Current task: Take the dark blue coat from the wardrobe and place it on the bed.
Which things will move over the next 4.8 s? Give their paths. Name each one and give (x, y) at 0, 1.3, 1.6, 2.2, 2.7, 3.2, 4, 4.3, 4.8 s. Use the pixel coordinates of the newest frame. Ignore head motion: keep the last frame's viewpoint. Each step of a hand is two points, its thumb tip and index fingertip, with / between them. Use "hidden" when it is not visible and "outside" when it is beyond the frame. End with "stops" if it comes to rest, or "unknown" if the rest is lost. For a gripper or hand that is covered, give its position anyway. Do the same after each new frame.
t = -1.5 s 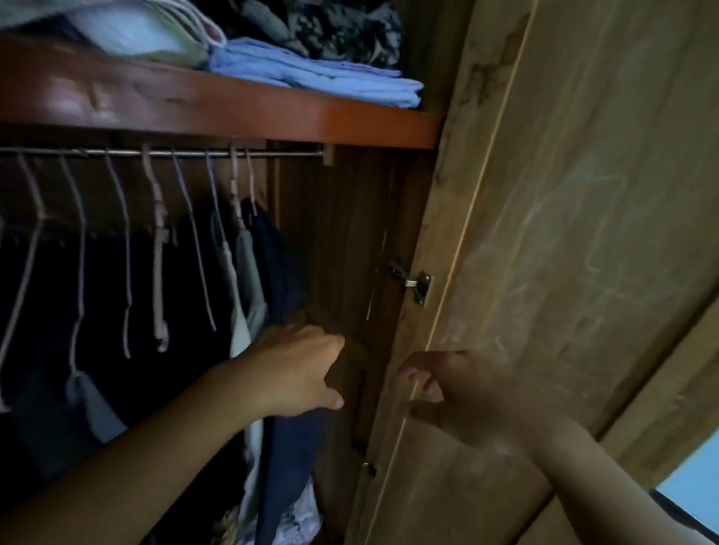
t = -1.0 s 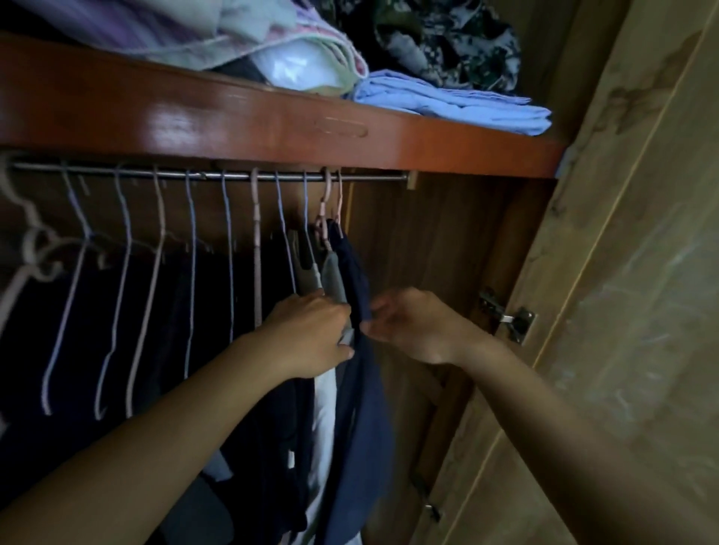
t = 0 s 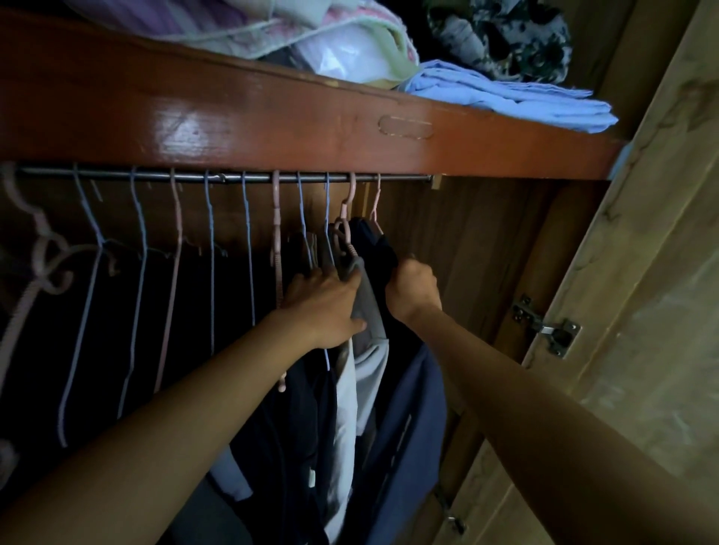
dark blue and gray coat on hanger: (404, 410) (586, 519) outside outside outside hidden hidden hidden hidden
left hand: (367, 317)/(359, 259) (507, 334)/(504, 304) (606, 372)/(619, 384) outside outside unknown
right hand: (398, 280)/(402, 272) (716, 415)/outside outside outside unknown

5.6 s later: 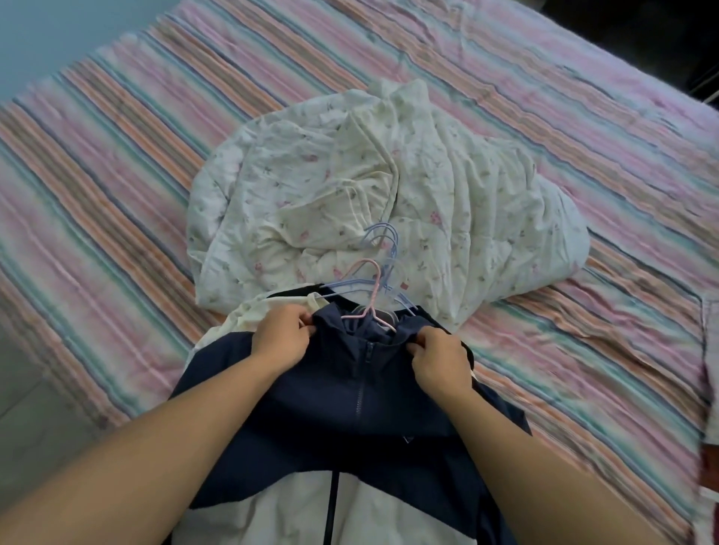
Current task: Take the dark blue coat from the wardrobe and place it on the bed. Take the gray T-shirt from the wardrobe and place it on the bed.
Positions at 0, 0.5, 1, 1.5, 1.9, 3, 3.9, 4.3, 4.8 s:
dark blue and gray coat on hanger: (346, 449) (345, 452) (308, 459) stops
left hand: (313, 326)/(313, 330) (308, 301)/(309, 294) (181, 373)/(180, 345) unknown
right hand: (415, 343)/(419, 351) (419, 352)/(424, 345) (358, 403)/(359, 385) unknown

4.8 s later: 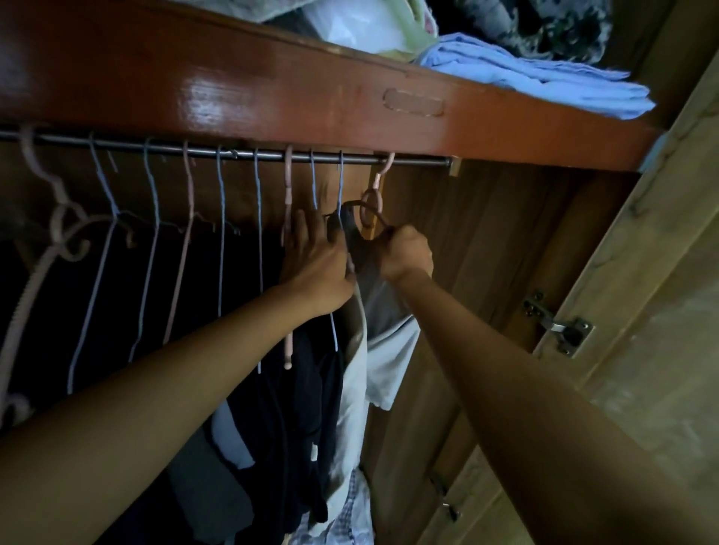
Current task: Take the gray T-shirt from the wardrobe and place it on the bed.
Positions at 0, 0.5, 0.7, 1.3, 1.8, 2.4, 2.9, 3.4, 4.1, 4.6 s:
gray T-shirt on pink hanger: (388, 331) (428, 379) (450, 424) outside outside hidden hidden hidden hidden hidden
left hand: (352, 270)/(333, 215) (373, 264)/(368, 237) (398, 271)/(394, 239) (572, 354)/(581, 363) outside outside unknown
right hand: (381, 239)/(388, 241) (464, 263)/(463, 273) (499, 281)/(502, 303) outside outside unknown

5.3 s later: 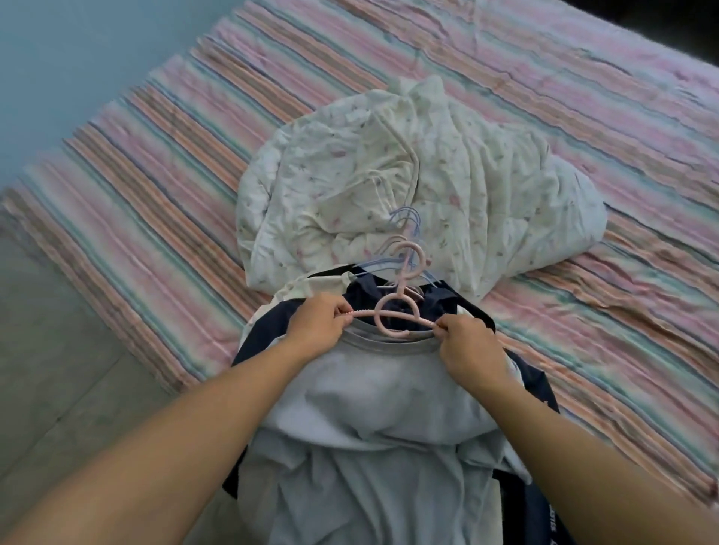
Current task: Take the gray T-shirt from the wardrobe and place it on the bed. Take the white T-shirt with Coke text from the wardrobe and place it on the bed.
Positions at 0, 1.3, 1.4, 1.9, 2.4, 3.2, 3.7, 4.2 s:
left hand: (351, 314)/(354, 314) (278, 452)/(270, 373) outside/(158, 433) unknown
right hand: (445, 330)/(438, 332) (365, 448)/(366, 416) outside/(310, 526) unknown

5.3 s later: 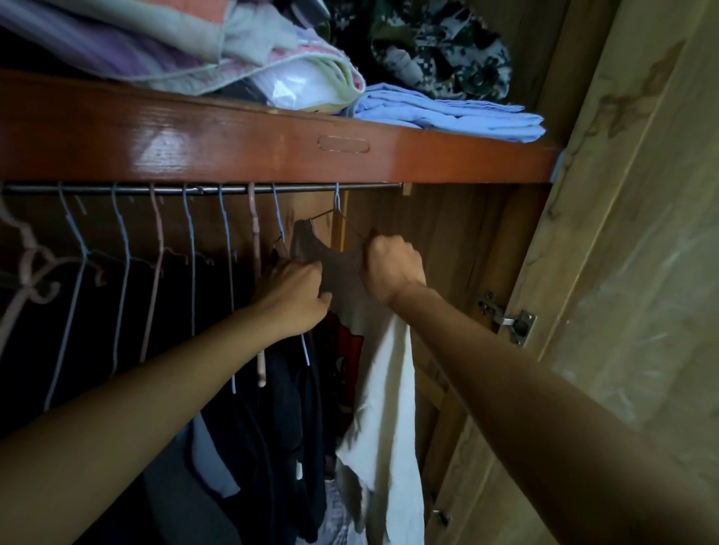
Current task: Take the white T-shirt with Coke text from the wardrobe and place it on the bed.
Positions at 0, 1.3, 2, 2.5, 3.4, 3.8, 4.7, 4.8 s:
white Coke T-shirt on hanger: (380, 405) outside outside hidden hidden hidden hidden hidden
left hand: (331, 288)/(318, 280) (494, 320)/(496, 306) outside outside unknown
right hand: (366, 259)/(369, 254) outside unknown

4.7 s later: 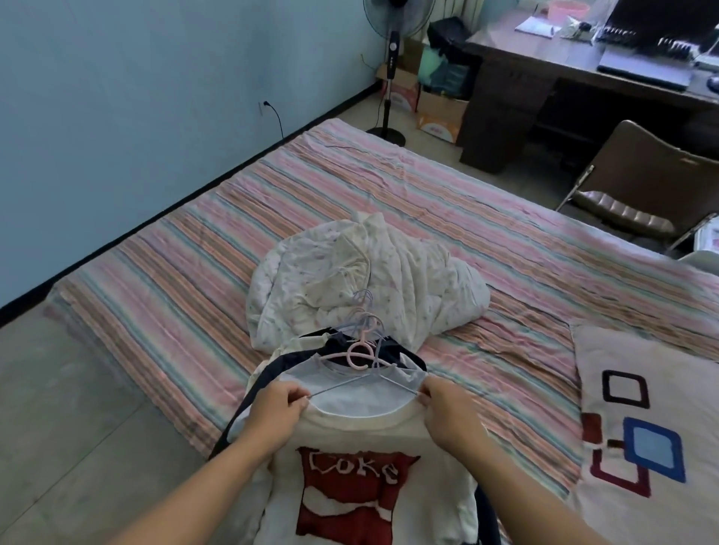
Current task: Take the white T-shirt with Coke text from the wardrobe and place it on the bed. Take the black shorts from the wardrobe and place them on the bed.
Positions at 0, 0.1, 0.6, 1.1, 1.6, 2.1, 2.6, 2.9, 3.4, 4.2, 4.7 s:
white Coke T-shirt on hanger: (357, 483) (355, 472) (353, 448) (352, 454) (352, 452) (330, 458) (330, 458) (330, 458) hidden hidden hidden
left hand: (307, 399)/(312, 396) (310, 386)/(317, 383) (316, 355)/(320, 356) (319, 362)/(320, 361) (321, 372)/(318, 358) (270, 374)/(268, 360) outside unknown
right hand: (425, 396)/(425, 403) (422, 387)/(419, 394) (405, 366)/(398, 365) (399, 370)/(392, 367) (379, 366)/(377, 359) (324, 353)/(322, 345) outside/(13, 497) outside unknown

